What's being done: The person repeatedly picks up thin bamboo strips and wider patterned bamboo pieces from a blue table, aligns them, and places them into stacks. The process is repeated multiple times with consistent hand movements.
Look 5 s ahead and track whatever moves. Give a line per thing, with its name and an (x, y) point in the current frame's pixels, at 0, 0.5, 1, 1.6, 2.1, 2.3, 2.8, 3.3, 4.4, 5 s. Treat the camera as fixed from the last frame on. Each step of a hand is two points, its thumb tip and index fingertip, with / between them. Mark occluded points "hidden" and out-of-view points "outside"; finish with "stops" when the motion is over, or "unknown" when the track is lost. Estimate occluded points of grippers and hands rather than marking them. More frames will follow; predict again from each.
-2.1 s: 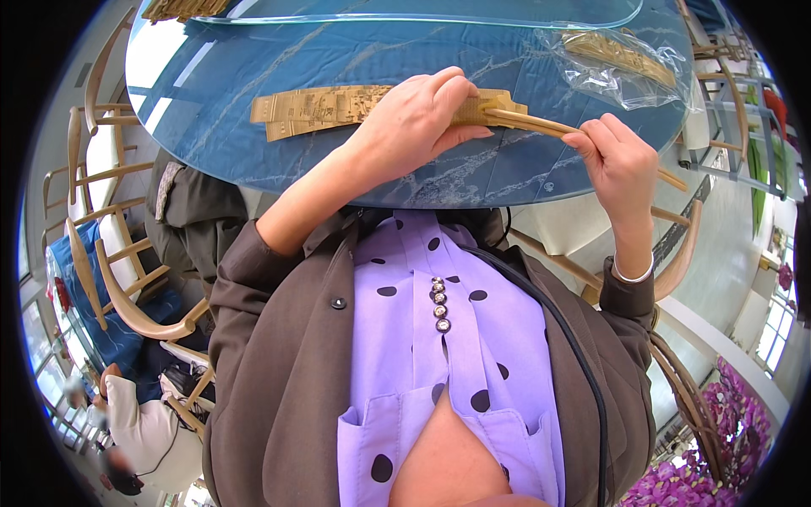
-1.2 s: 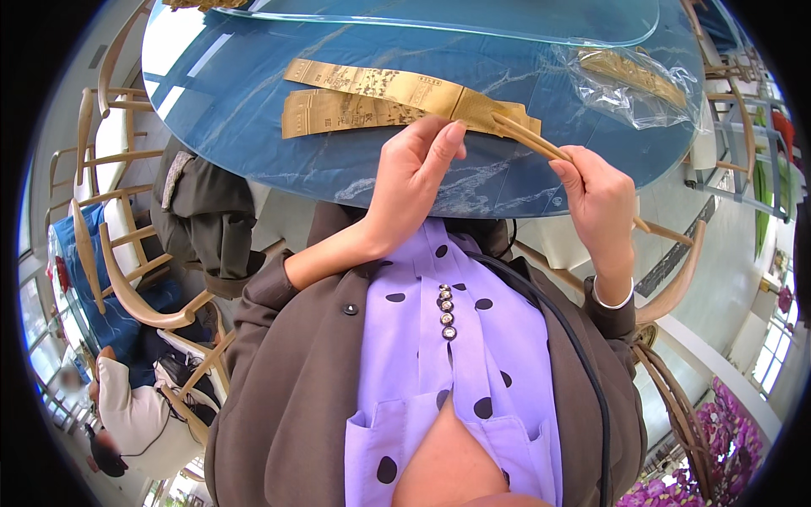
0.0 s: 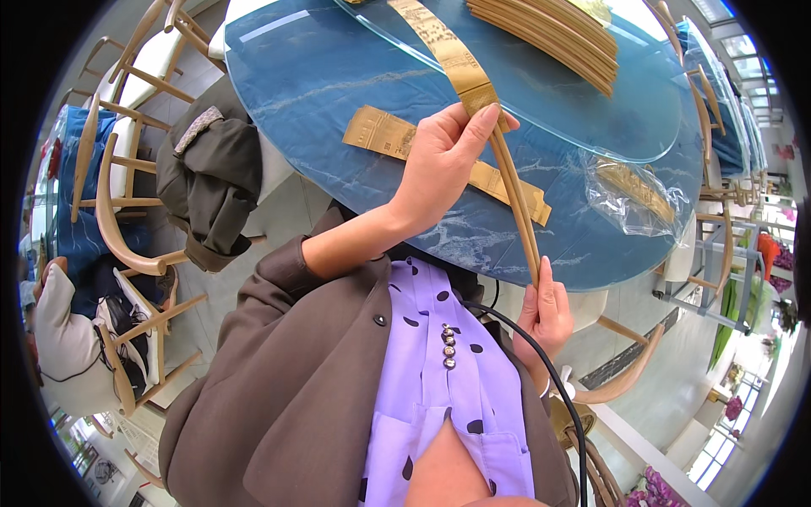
gold patterned paper chopstick sleeve: (456, 60) (467, 75) (467, 87) (469, 102) (468, 102) (473, 106) (479, 94) (478, 102) (453, 88) (476, 72)
pair of wooden chopsticks: (518, 207) (521, 217) (514, 218) (512, 217) (506, 206) (506, 202) (515, 210) (514, 219) (491, 207) (499, 207)
left hand: (491, 106)/(511, 129) (490, 130)/(492, 149) (492, 130)/(512, 154) (478, 107)/(499, 127) (459, 86)/(484, 107) (463, 86)/(478, 107) (481, 108)/(486, 140) (482, 116)/(486, 151) (440, 60)/(469, 86) (476, 84)/(468, 115)
right hand: (526, 282)/(545, 252) (526, 284)/(544, 256) (520, 281)/(537, 254) (519, 280)/(537, 254) (512, 270)/(530, 244) (510, 264)/(527, 238) (512, 263)/(532, 237) (510, 260)/(529, 234) (495, 264)/(509, 244) (495, 274)/(510, 252)

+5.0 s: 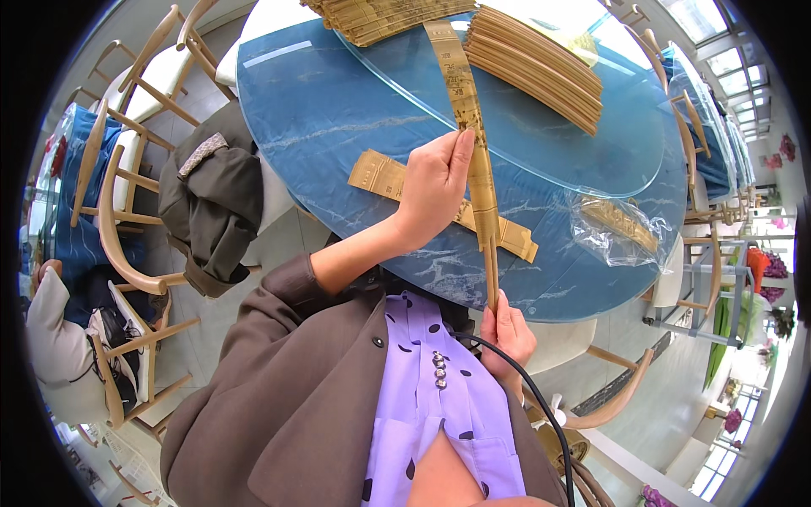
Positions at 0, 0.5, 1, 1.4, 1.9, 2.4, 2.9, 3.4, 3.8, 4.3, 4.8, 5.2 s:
gold patterned paper chopstick sleeve: (471, 123) (458, 126) (443, 117) (456, 128) (460, 137) (472, 142) (470, 166) (469, 162) (478, 164) (479, 170) (477, 179) (467, 171)
pair of wooden chopsticks: (489, 247) (485, 247) (483, 234) (491, 246) (494, 270) (500, 275) (492, 285) (474, 281) hidden hidden hidden hidden
left hand: (472, 135)/(464, 162) (466, 124)/(472, 148) (444, 117)/(463, 141) (454, 133)/(454, 162) (461, 142)/(469, 170) (471, 156)/(462, 183) (466, 146)/(477, 170) (471, 138)/(480, 165) (487, 160)/(490, 186) (486, 171)/(482, 196) (483, 174)/(480, 201) (474, 169)/(476, 195)
right hand: (485, 308)/(499, 289) (485, 305)/(499, 283) (488, 295)/(504, 273) (490, 300)/(506, 278) (488, 292)/(506, 269) (491, 296)/(510, 273) (480, 295)/(502, 269) (471, 299)/(478, 288) (466, 293)/(474, 280) (467, 295)/(469, 282) (464, 291)/(462, 286) (457, 289)/(453, 274)

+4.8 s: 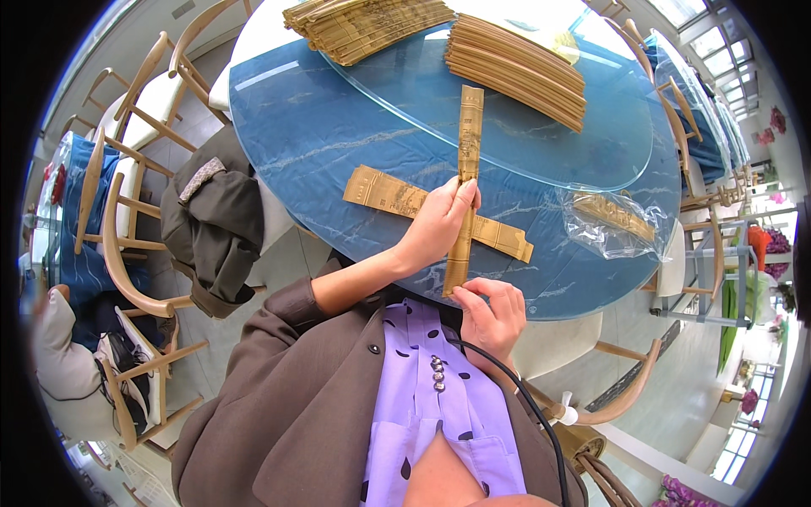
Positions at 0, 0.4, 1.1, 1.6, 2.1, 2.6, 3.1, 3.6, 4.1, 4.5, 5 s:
gold patterned paper chopstick sleeve: (468, 185) (458, 178) (477, 168) outside outside outside hidden hidden hidden hidden hidden
left hand: (472, 180)/(472, 206) (463, 176)/(468, 200) (479, 206)/(480, 207) (330, 15)/outside (352, 4)/outside (324, 11)/outside (449, 254)/(456, 243) (453, 237)/(450, 232) (454, 235)/(441, 235) stops
right hand: (464, 295)/(461, 290) (456, 293)/(450, 278) (455, 281)/(452, 265) (472, 259)/(478, 250) (471, 256)/(478, 249) (470, 257)/(475, 249) (521, 187)/(522, 172) (509, 100)/(515, 94) (512, 104)/(520, 97) (510, 106)/(520, 102) (506, 109)/(516, 105)

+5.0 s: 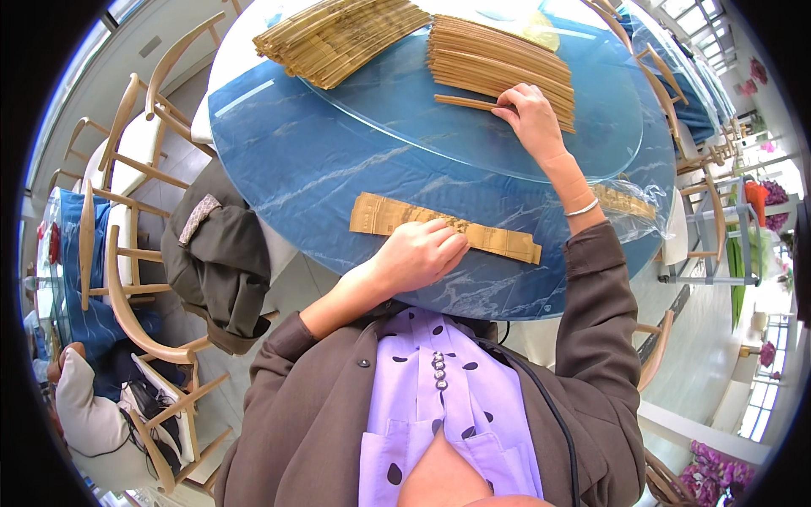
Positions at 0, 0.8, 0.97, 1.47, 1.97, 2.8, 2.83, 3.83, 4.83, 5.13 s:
pair of wooden chopsticks: (497, 108) (504, 128) (503, 132) (506, 133) (502, 135) (564, 239) (565, 243) (560, 258) (547, 263) (546, 265)
left hand: (462, 250)/(451, 250) (457, 245)/(458, 243) (456, 244)/(450, 245) (456, 244)/(455, 242) (459, 246)/(456, 243) (510, 253)/(507, 226) (511, 253)/(511, 225) (516, 290)/(525, 244) (505, 277)/(505, 255) (508, 279)/(504, 260)
right hand: (495, 110)/(504, 104) (480, 122)/(491, 113) (477, 124)/(488, 116) (478, 125)/(488, 117) (479, 131)/(489, 123) (559, 231)/(558, 240) (558, 237)/(556, 247) (531, 273)/(522, 268) (515, 269)/(508, 264) (518, 273)/(511, 271)

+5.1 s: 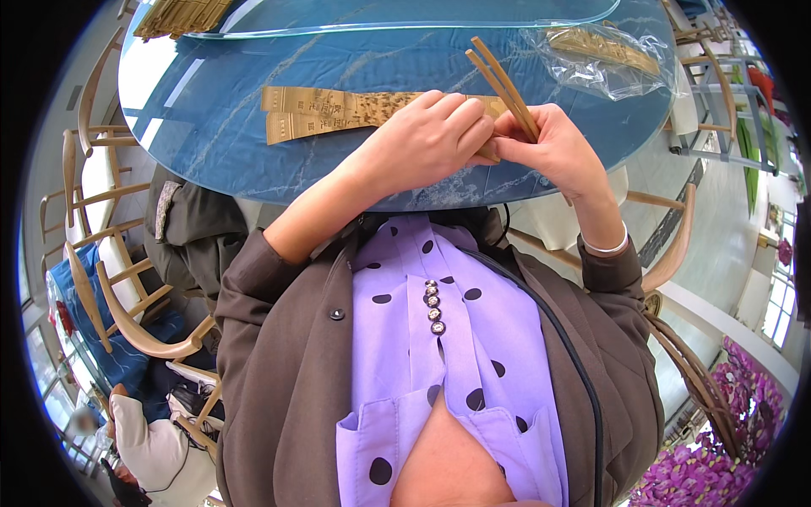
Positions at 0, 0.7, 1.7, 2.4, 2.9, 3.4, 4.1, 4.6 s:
gold patterned paper chopstick sleeve: (384, 108) (383, 108) (377, 103) (374, 100) (376, 103) (397, 72) (370, 70) (309, 60)
pair of wooden chopsticks: (530, 127) (539, 126) (574, 137) (571, 135) (571, 134) (557, 144) (511, 152) (465, 125)
left hand: (484, 153)/(472, 130) (478, 146)/(484, 115) (477, 125)/(475, 94) (465, 99)/(464, 93) (465, 98)/(465, 94) (450, 128)/(415, 102) (411, 93)/(430, 114) (323, 64)/(357, 64)
right hand: (494, 143)/(485, 142) (495, 134)/(490, 130) (542, 124)/(559, 133) (533, 124)/(560, 134) (517, 128)/(552, 131) (507, 129)/(538, 139) (458, 133)/(491, 147) (518, 176)/(527, 141)

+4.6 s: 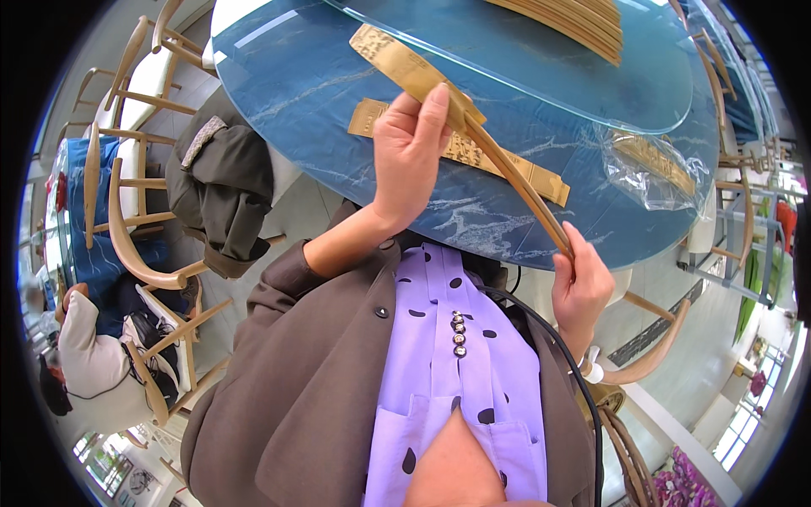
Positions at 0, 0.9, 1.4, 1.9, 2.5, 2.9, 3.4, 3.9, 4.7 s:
gold patterned paper chopstick sleeve: (416, 74) (450, 92) (455, 87) (451, 103) (419, 81) (428, 81) (426, 93) (442, 89) (449, 96)
pair of wooden chopsticks: (522, 188) (528, 199) (532, 200) (523, 209) (510, 182) (518, 185) (523, 194) (518, 203) (522, 223)
left hand: (437, 87)/(463, 100) (485, 136)/(498, 159) (485, 138)/(499, 156) (475, 118)/(502, 141) (437, 88)/(470, 107) (457, 103)/(484, 127) (439, 102)/(465, 122) (458, 112)/(474, 142) (435, 91)/(452, 124)
right hand: (550, 247)/(568, 220) (559, 267)/(570, 245) (555, 261)/(568, 238) (540, 257)/(555, 231) (549, 266)/(564, 248) (559, 267)/(570, 248) (561, 264)/(573, 246) (535, 259)/(545, 238) (527, 258)/(540, 237)

